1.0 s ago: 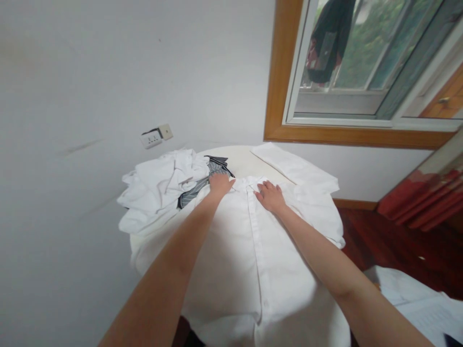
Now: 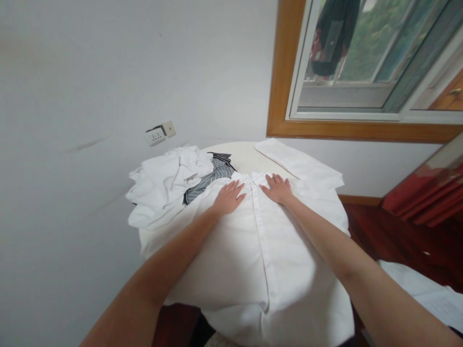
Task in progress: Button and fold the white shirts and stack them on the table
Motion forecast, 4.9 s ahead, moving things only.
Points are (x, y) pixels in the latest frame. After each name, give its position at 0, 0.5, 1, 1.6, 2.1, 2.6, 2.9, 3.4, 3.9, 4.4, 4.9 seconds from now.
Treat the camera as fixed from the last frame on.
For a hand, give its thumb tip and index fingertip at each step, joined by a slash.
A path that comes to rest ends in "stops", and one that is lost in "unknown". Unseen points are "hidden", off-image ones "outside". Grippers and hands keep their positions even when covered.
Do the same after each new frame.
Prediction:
white long-sleeved button-up shirt: (260, 239) (259, 240) (260, 238) (260, 238) (260, 238) (263, 227) (264, 216) (263, 221) stops
left hand: (244, 195)/(244, 185) (242, 194)/(247, 187) (255, 200)/(256, 190) (256, 202)/(256, 191) (214, 183)/(212, 183) (215, 163)/(213, 163) (217, 157)/(219, 157) (237, 174)/(241, 167) (248, 182)/(250, 174) stops
right hand: (262, 186)/(268, 176) (257, 199)/(258, 189) (274, 199)/(274, 189) (272, 179)/(274, 174) (272, 177)/(277, 176) (280, 157)/(278, 156) (276, 151)/(275, 150) (256, 178)/(255, 179) (255, 182)/(252, 176) (254, 173)/(255, 175) (253, 174)/(254, 176)

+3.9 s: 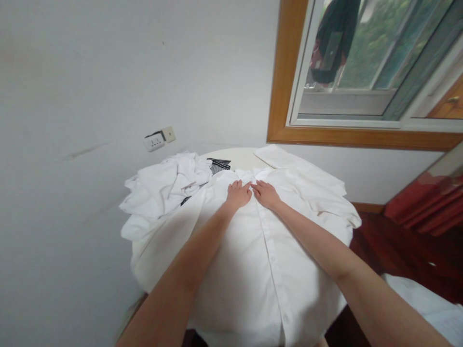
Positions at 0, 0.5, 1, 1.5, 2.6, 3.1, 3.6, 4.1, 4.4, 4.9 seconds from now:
white long-sleeved button-up shirt: (264, 236) (263, 235) (264, 234) (264, 236) (262, 234) (263, 237) (264, 239) (265, 241) (264, 243) (265, 245)
left hand: (248, 190)/(250, 182) (250, 190)/(250, 182) (249, 190)/(249, 183) (221, 197)/(221, 191) (252, 190)/(247, 194) (235, 191)/(240, 188) (234, 195)/(240, 191) (236, 196)/(240, 195) (237, 196)/(239, 193) (212, 209)/(221, 199)
right hand: (255, 190)/(252, 184) (254, 181)/(255, 183) (253, 182)/(254, 184) (252, 197)/(253, 188) (253, 197)/(252, 189) (244, 218)/(238, 211) (257, 209)/(253, 211) (271, 197)/(271, 204) (260, 208)/(268, 216) (276, 192)/(277, 194)

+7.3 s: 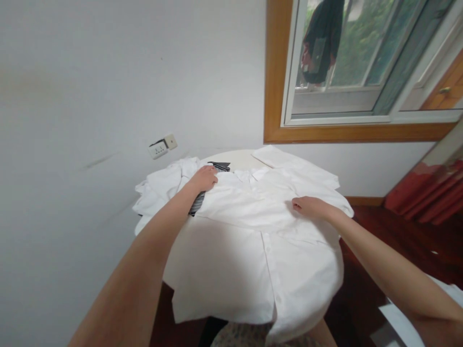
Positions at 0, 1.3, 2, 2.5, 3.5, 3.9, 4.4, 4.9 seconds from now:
left hand: (214, 182)/(216, 184) (232, 199)/(231, 189) (227, 197)/(225, 188) stops
right hand: (295, 206)/(295, 210) (293, 217)/(285, 206) (303, 170)/(299, 168) (308, 172)/(316, 180) (286, 157)/(289, 158) (272, 172)/(274, 179) (299, 199)/(301, 201) (304, 152)/(309, 156)

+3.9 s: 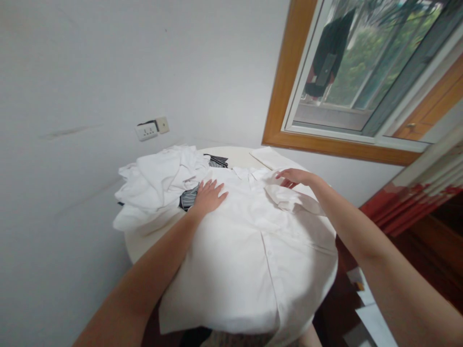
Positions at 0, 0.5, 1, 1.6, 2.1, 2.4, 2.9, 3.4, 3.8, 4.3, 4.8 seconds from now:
left hand: (227, 194)/(223, 185) (227, 194)/(223, 185) (227, 194)/(223, 186) (226, 194)/(223, 185) (226, 194)/(223, 185) (226, 194)/(223, 186) (230, 193)/(232, 190) (236, 213)/(235, 217) (242, 202)/(236, 209) (234, 203)/(231, 207) (231, 208)/(229, 211)
right hand: (277, 174)/(276, 181) (303, 204)/(303, 206) (320, 157)/(320, 162) (242, 215)/(244, 215) (284, 217)/(281, 213) (289, 215)/(294, 215) (233, 254)/(235, 247) (280, 180)/(274, 177) (289, 173)/(290, 173) (281, 175)/(286, 179) (284, 179)/(287, 179)

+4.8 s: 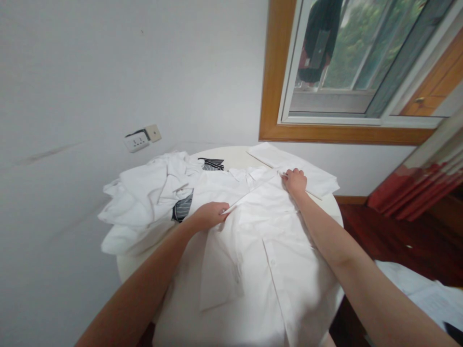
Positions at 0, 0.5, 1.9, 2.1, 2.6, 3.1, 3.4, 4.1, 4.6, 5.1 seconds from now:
left hand: (228, 214)/(226, 217) (231, 216)/(224, 217) (211, 217)/(211, 215) (211, 218)/(212, 215) (211, 219)/(209, 217) (208, 215)/(205, 220) (210, 226)/(209, 227) (211, 231)/(196, 235) (242, 216)/(247, 207) (235, 243)/(245, 225)
right hand: (284, 176)/(287, 175) (296, 168)/(296, 174) (278, 178)/(283, 169) (265, 187)/(263, 184) (256, 223)/(257, 224) (246, 225)/(240, 225) (250, 233)/(244, 234) (260, 248)/(255, 246) (256, 212)/(255, 197) (269, 204)/(267, 192)

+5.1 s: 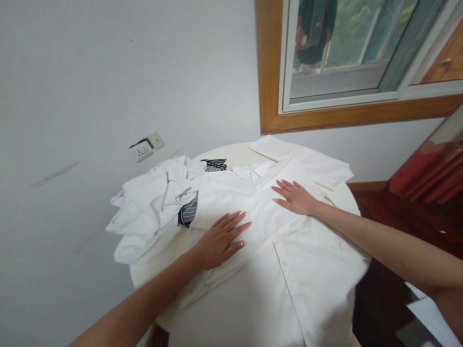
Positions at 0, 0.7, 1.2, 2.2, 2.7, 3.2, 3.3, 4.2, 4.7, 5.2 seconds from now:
white long-sleeved button-up shirt: (270, 242) (271, 244) (270, 241) (268, 243) (271, 245) (268, 244) (269, 245) (260, 215) (263, 219) (271, 236)
left hand: (242, 245)/(251, 225) (255, 225)/(259, 209) (282, 232)/(286, 216) (284, 241)/(294, 224) (249, 189)/(253, 178) (212, 179)/(210, 174) (212, 179)/(210, 173) (199, 127)/(189, 135) (193, 177)/(190, 175) (201, 227)/(206, 217)
right hand: (276, 201)/(273, 188) (286, 192)/(283, 182) (285, 192)/(284, 182) (283, 169)/(289, 159) (289, 163)/(295, 161) (291, 161)/(293, 161) (292, 160)/(295, 161) (287, 125)/(289, 127) (309, 149)/(309, 152) (322, 188)/(318, 188)

